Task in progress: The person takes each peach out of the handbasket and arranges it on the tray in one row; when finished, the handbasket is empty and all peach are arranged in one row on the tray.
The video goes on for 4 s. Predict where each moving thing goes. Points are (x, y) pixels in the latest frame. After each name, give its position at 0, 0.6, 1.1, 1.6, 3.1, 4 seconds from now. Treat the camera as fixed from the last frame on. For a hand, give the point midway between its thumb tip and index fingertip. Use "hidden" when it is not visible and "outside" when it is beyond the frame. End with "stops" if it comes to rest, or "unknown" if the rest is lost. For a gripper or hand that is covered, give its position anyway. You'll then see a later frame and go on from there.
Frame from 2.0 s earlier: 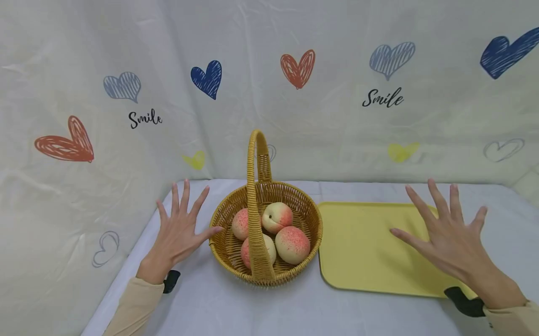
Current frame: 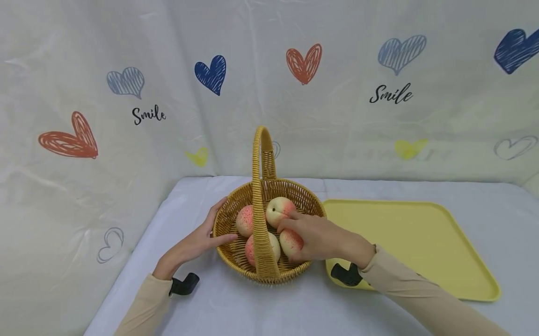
pink and cream peach: (295, 243) (313, 212) (360, 202) (346, 228) (341, 229) (340, 231)
right hand: (294, 246) (310, 215) (356, 204) (347, 232) (342, 228) (300, 191)

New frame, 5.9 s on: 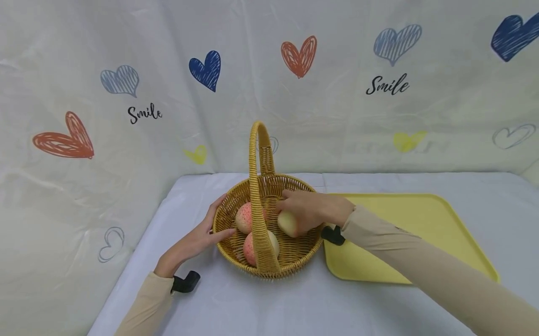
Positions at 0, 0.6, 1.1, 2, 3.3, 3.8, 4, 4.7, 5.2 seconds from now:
pink and cream peach: (291, 221) (293, 227) (288, 233) (361, 196) (372, 221) stops
right hand: (293, 226) (295, 235) (289, 239) (359, 203) (370, 227) (373, 226) (369, 227) (369, 222) (315, 214)

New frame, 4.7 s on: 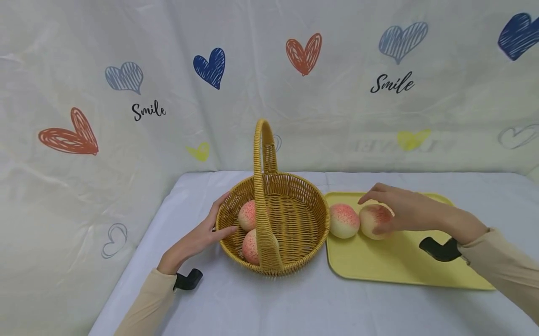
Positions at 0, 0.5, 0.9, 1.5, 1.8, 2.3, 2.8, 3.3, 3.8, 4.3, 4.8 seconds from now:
pink and cream peach: (260, 246) (260, 246) (260, 246) (266, 244) (274, 240) (284, 245) (287, 241) (341, 205) (423, 211) (419, 221) (416, 222)
right hand: (373, 220) (319, 212) (265, 246) (263, 257) (265, 247) (280, 249) (284, 245) (338, 211) (420, 213) (416, 224) (412, 226)

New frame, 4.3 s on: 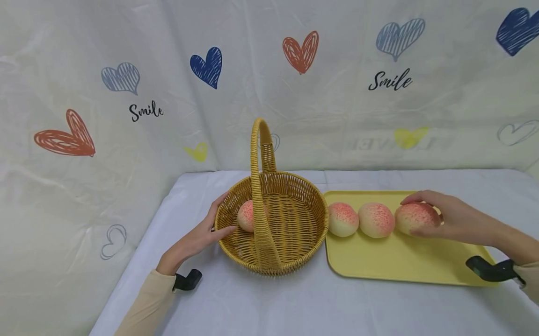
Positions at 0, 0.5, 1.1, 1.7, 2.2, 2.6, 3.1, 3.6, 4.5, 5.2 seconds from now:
pink and cream peach: (252, 216) (252, 216) (252, 216) (252, 216) (252, 216) (252, 216) (251, 217) (254, 216) (265, 219) (344, 194)
right hand: (416, 221) (412, 223) (411, 223) (408, 212) (334, 197) (281, 206) (250, 222) (250, 220) (266, 232) (345, 201)

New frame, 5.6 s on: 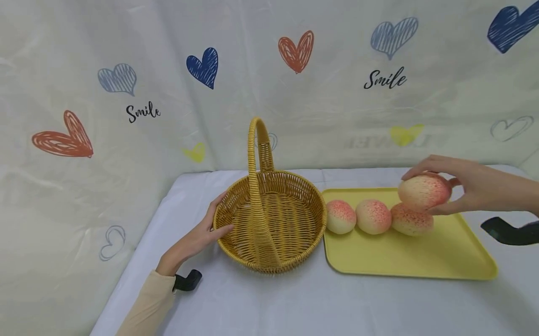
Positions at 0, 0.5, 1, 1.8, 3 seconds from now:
pink and cream peach: (424, 191) (464, 212) (455, 219) stops
right hand: (423, 197) (465, 216) (454, 222) (452, 219) (440, 168)

